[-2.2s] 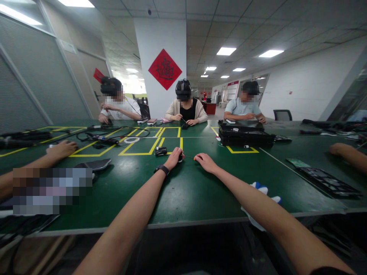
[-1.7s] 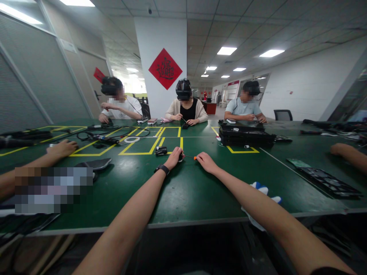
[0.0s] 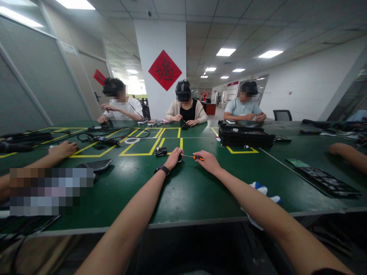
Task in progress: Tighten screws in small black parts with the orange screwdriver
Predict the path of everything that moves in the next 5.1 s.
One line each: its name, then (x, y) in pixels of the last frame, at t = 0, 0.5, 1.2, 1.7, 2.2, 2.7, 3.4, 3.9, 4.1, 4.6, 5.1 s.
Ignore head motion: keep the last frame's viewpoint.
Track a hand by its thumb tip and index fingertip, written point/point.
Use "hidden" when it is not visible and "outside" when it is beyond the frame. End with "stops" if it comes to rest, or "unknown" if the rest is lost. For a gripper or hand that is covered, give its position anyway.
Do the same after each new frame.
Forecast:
left hand: (181, 149)/(184, 153) (181, 149)/(184, 154) (181, 149)/(184, 154) (181, 149)/(184, 154) (181, 149)/(184, 153) (181, 150)/(184, 153) (185, 153)/(184, 154) (182, 151)/(182, 152) (176, 148)/(177, 149) (178, 148)/(180, 150) (181, 150)/(182, 151)
right hand: (196, 161)/(194, 155) (197, 160)/(196, 157) (196, 160)/(195, 157) (198, 153)/(195, 152) (197, 153)/(195, 153) (198, 153)/(196, 154) (199, 153)/(197, 154) (200, 152)/(197, 153) (202, 151)/(199, 151) (198, 155)/(195, 152) (199, 153)/(196, 152)

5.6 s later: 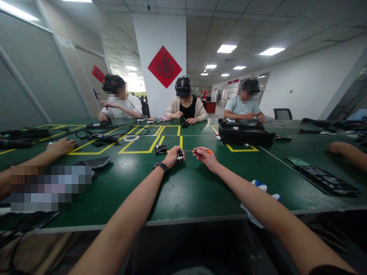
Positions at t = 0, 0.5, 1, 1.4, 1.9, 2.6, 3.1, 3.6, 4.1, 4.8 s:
left hand: (180, 147)/(183, 149) (180, 147)/(182, 149) (183, 147)/(183, 150) (185, 151)/(184, 150) (185, 150)/(185, 151) (186, 152)/(185, 151) (185, 150)/(185, 151) (186, 152)/(185, 152) stops
right hand: (199, 151)/(196, 149) (199, 151)/(196, 149) (199, 151)/(198, 151) (198, 159)/(198, 155) stops

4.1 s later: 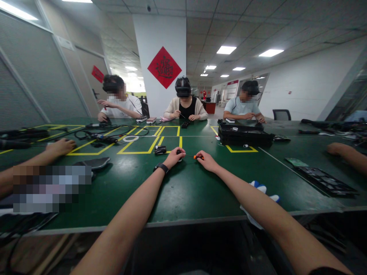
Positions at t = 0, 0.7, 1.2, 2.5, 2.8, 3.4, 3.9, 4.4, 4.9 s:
left hand: (185, 154)/(185, 152) (185, 154)/(185, 152) (185, 155)/(185, 153) (185, 153)/(185, 152) (183, 148)/(185, 151) stops

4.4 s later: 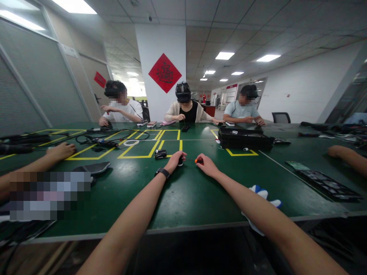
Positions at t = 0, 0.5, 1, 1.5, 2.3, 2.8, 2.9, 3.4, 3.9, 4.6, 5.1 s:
left hand: (181, 151)/(187, 155) (182, 152)/(186, 155) (181, 151)/(185, 154) (187, 157)/(186, 156) (188, 159)/(187, 155) (187, 160)/(186, 156) (187, 160)/(186, 156) (188, 160)/(186, 156) (187, 160)/(186, 156) (180, 152)/(186, 156) (182, 153)/(186, 157)

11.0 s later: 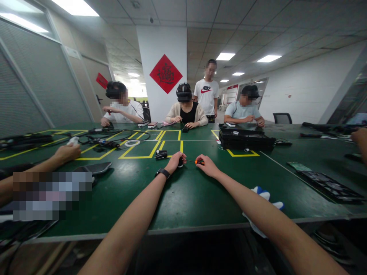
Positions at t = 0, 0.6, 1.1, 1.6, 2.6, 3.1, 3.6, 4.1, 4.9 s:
right hand: (197, 165)/(196, 161) (197, 165)/(197, 161) (198, 165)/(197, 162) (199, 164)/(197, 162) (198, 162)/(198, 164) (197, 163)/(197, 162) (198, 166)/(197, 162) (198, 164)/(197, 160) (201, 157)/(198, 156)

